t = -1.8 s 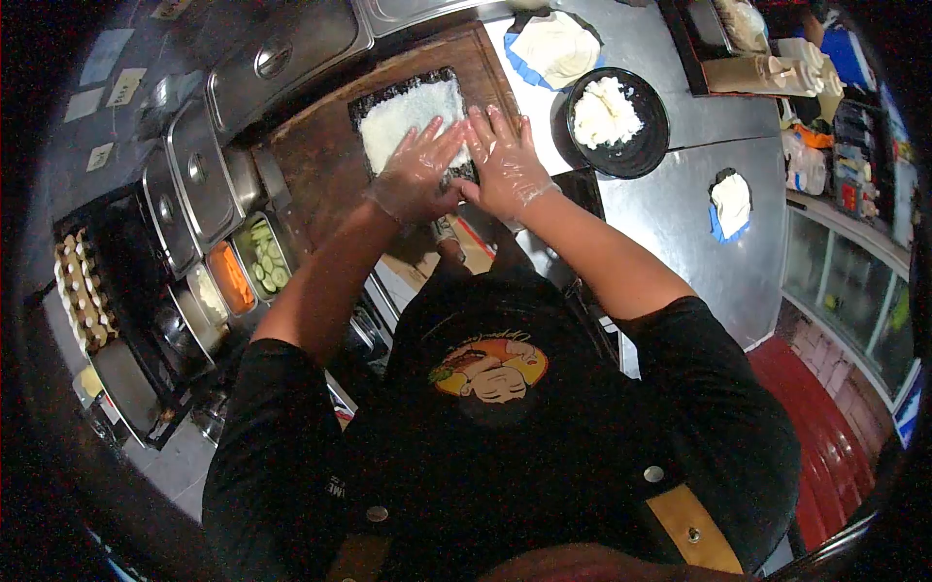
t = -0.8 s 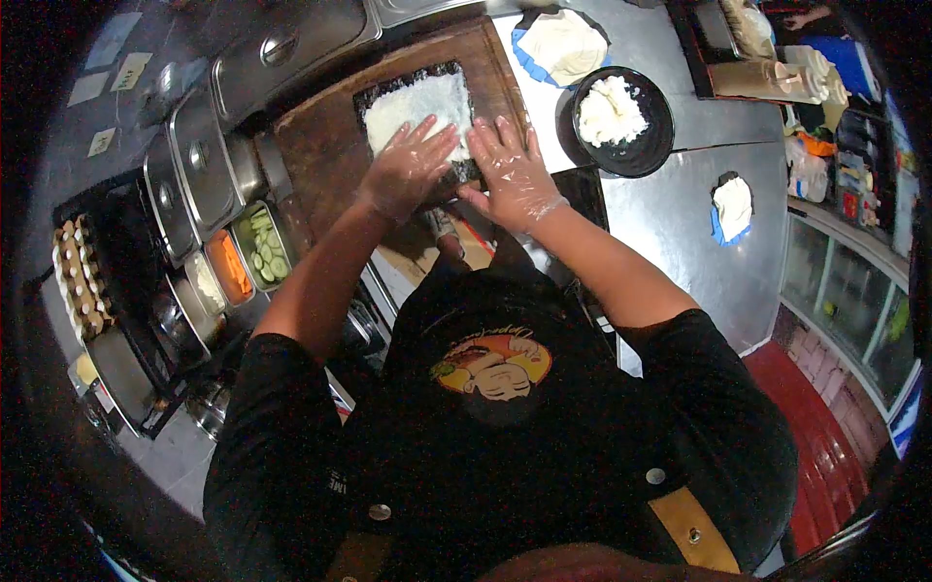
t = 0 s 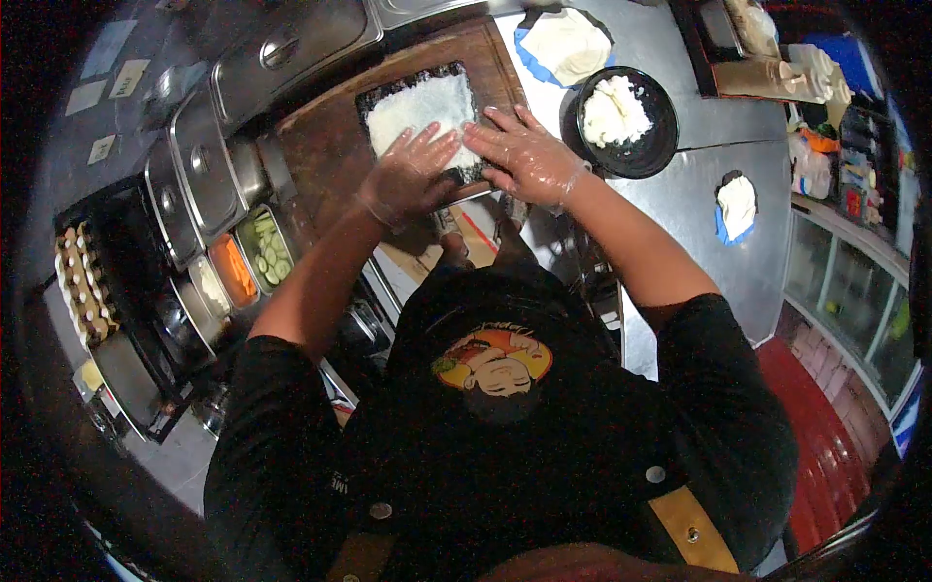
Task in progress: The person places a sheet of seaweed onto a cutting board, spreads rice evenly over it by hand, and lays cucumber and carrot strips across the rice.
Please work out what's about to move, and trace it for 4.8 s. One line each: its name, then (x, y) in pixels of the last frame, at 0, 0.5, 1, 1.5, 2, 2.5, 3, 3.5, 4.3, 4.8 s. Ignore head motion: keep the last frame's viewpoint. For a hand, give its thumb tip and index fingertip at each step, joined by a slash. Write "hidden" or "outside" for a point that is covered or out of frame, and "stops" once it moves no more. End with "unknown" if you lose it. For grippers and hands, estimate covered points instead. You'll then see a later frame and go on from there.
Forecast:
left hand: (449, 179)/(459, 142) (447, 189)/(462, 151) (450, 174)/(451, 156) (460, 172)/(460, 159) (463, 174)/(466, 163) (452, 176)/(445, 159) (421, 203)/(380, 154) (413, 204)/(380, 157) (412, 206)/(369, 161) (405, 216)/(373, 167)
right hand: (491, 166)/(464, 131) (500, 174)/(463, 151) (471, 170)/(460, 156) (482, 163)/(478, 152) (490, 159)/(488, 150) (486, 161)/(483, 149) (389, 178)/(366, 140) (356, 195)/(333, 156) (381, 162)/(368, 126) (397, 195)/(389, 162)

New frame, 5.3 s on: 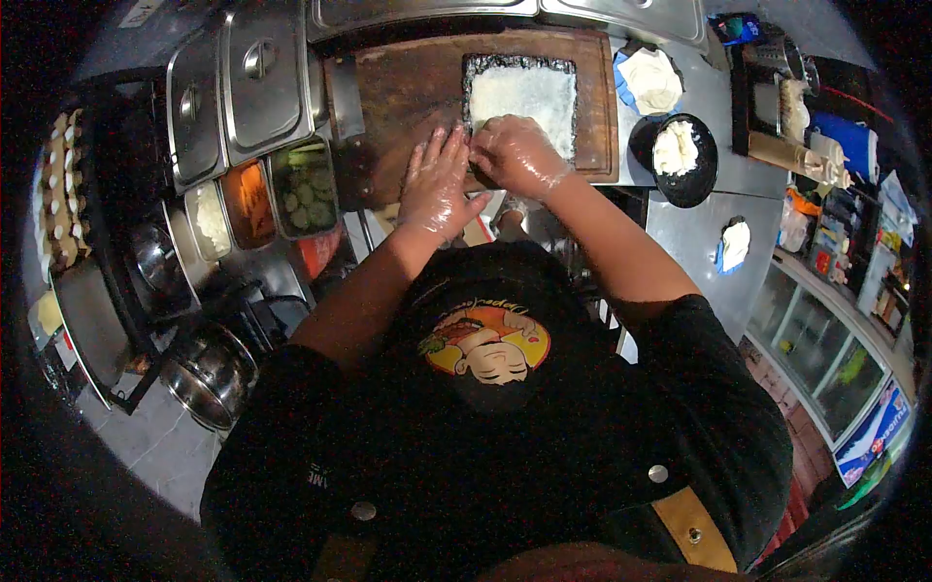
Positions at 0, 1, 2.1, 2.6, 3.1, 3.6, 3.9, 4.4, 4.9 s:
left hand: (486, 190)/(465, 132) (487, 190)/(461, 128) (491, 176)/(463, 106) (495, 166)/(462, 95) unknown
right hand: (477, 154)/(473, 141) (478, 136)/(472, 124) (477, 124)/(475, 114) (474, 104)/(473, 95) (481, 95)/(479, 86) (477, 81)/(479, 69) (486, 74)/(493, 63) (479, 73)/(478, 63) (488, 99)/(484, 88)

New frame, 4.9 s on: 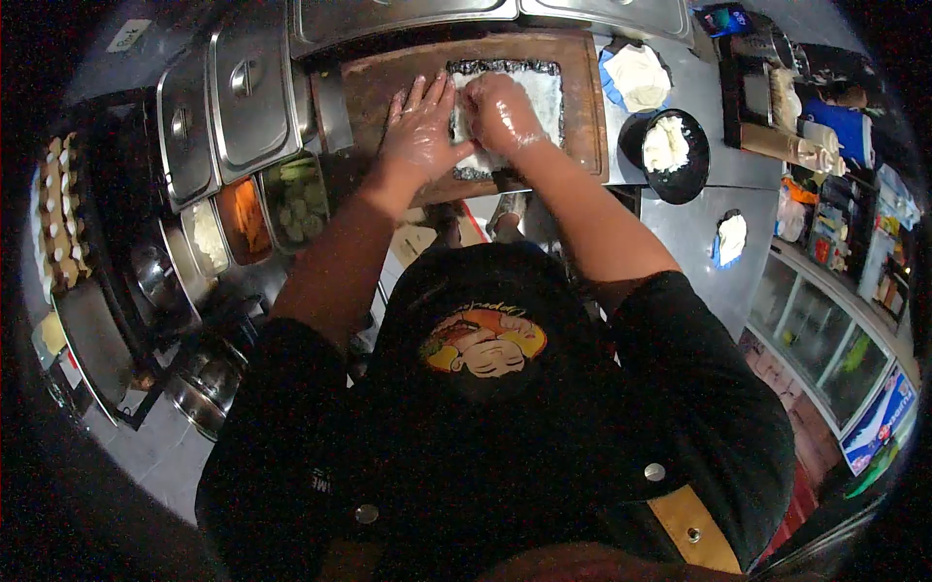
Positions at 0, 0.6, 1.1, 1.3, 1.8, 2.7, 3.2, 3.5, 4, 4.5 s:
left hand: (469, 141)/(452, 75) (461, 163)/(452, 101) (458, 145)/(451, 93) (453, 145)/(451, 93) (466, 179)/(453, 115) (474, 211)/(455, 144) (480, 208)/(455, 143) (481, 209)/(454, 142) (480, 222)/(455, 154) unknown
right hand: (474, 105)/(469, 95) (469, 144)/(460, 116) (451, 132)/(459, 96) (457, 151)/(463, 118) (480, 196)/(472, 156) (477, 175)/(482, 157) (471, 155)/(479, 146) (472, 162)/(482, 138) (468, 165)/(484, 140) (474, 168)/(493, 139)

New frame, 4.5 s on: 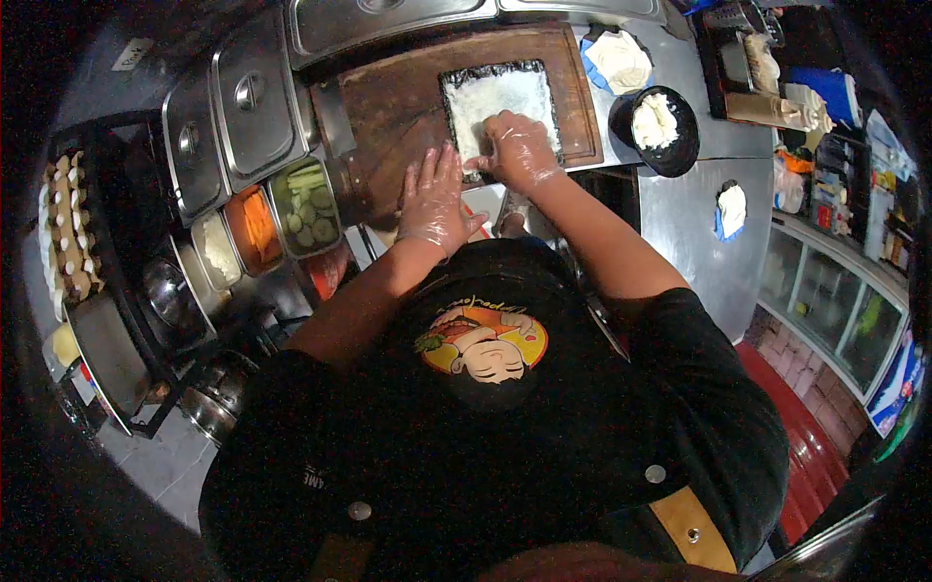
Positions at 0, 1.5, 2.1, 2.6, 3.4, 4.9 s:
right hand: (474, 159)/(488, 130) (466, 186)/(467, 141) (466, 178)/(462, 127) (460, 159)/(460, 110) (457, 142)/(455, 94) (452, 92)/(459, 73)

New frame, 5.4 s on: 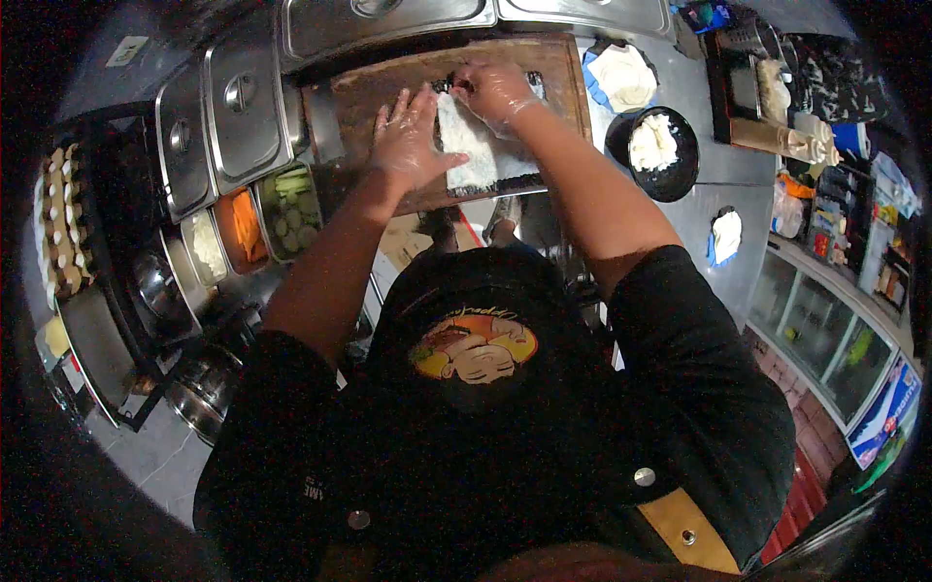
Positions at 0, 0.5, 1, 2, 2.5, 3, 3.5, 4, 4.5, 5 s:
left hand: (461, 153)/(431, 86) (456, 135)/(450, 78) (542, 134)/(551, 86) (553, 106)/(548, 59) (569, 111)/(571, 66) (576, 122)/(576, 77) (595, 172)/(609, 121) (517, 160)/(520, 105) (564, 149)/(580, 105) (526, 95)/(520, 55)
right hand: (450, 89)/(457, 79) (553, 85)/(554, 85) (613, 173)/(612, 173) (675, 256)/(671, 218) (725, 326)/(732, 317) (722, 285)/(723, 262) (693, 213)/(696, 148) (658, 182)/(654, 142) (628, 178)/(619, 145) (604, 180)/(596, 152)

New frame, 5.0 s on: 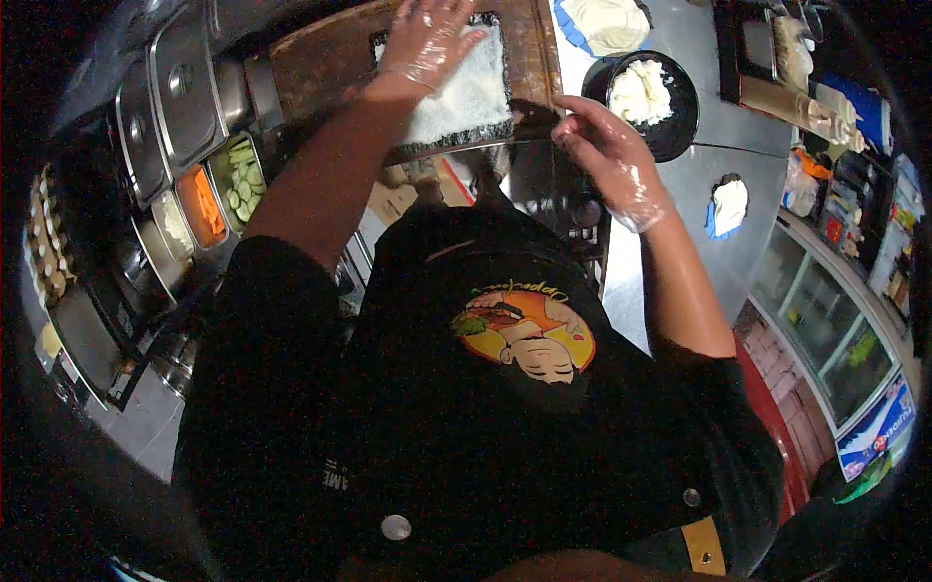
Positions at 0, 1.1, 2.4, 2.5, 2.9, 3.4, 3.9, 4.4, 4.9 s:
left hand: (479, 38)/outside (449, 139)/(458, 76) (434, 123)/(430, 80) (424, 125)/(427, 81) (453, 149)/(488, 101) (448, 155)/(482, 109) (439, 153)/(473, 110) (432, 156)/(469, 120) (430, 151)/(467, 114)
right hand: (565, 134)/(556, 99) (611, 50)/(598, 26) (598, 144)/(596, 129) (571, 151)/(573, 137) (511, 143)/(505, 96) (519, 141)/(485, 105) (521, 142)/(477, 119) (517, 143)/(473, 123) (512, 140)/(484, 111)

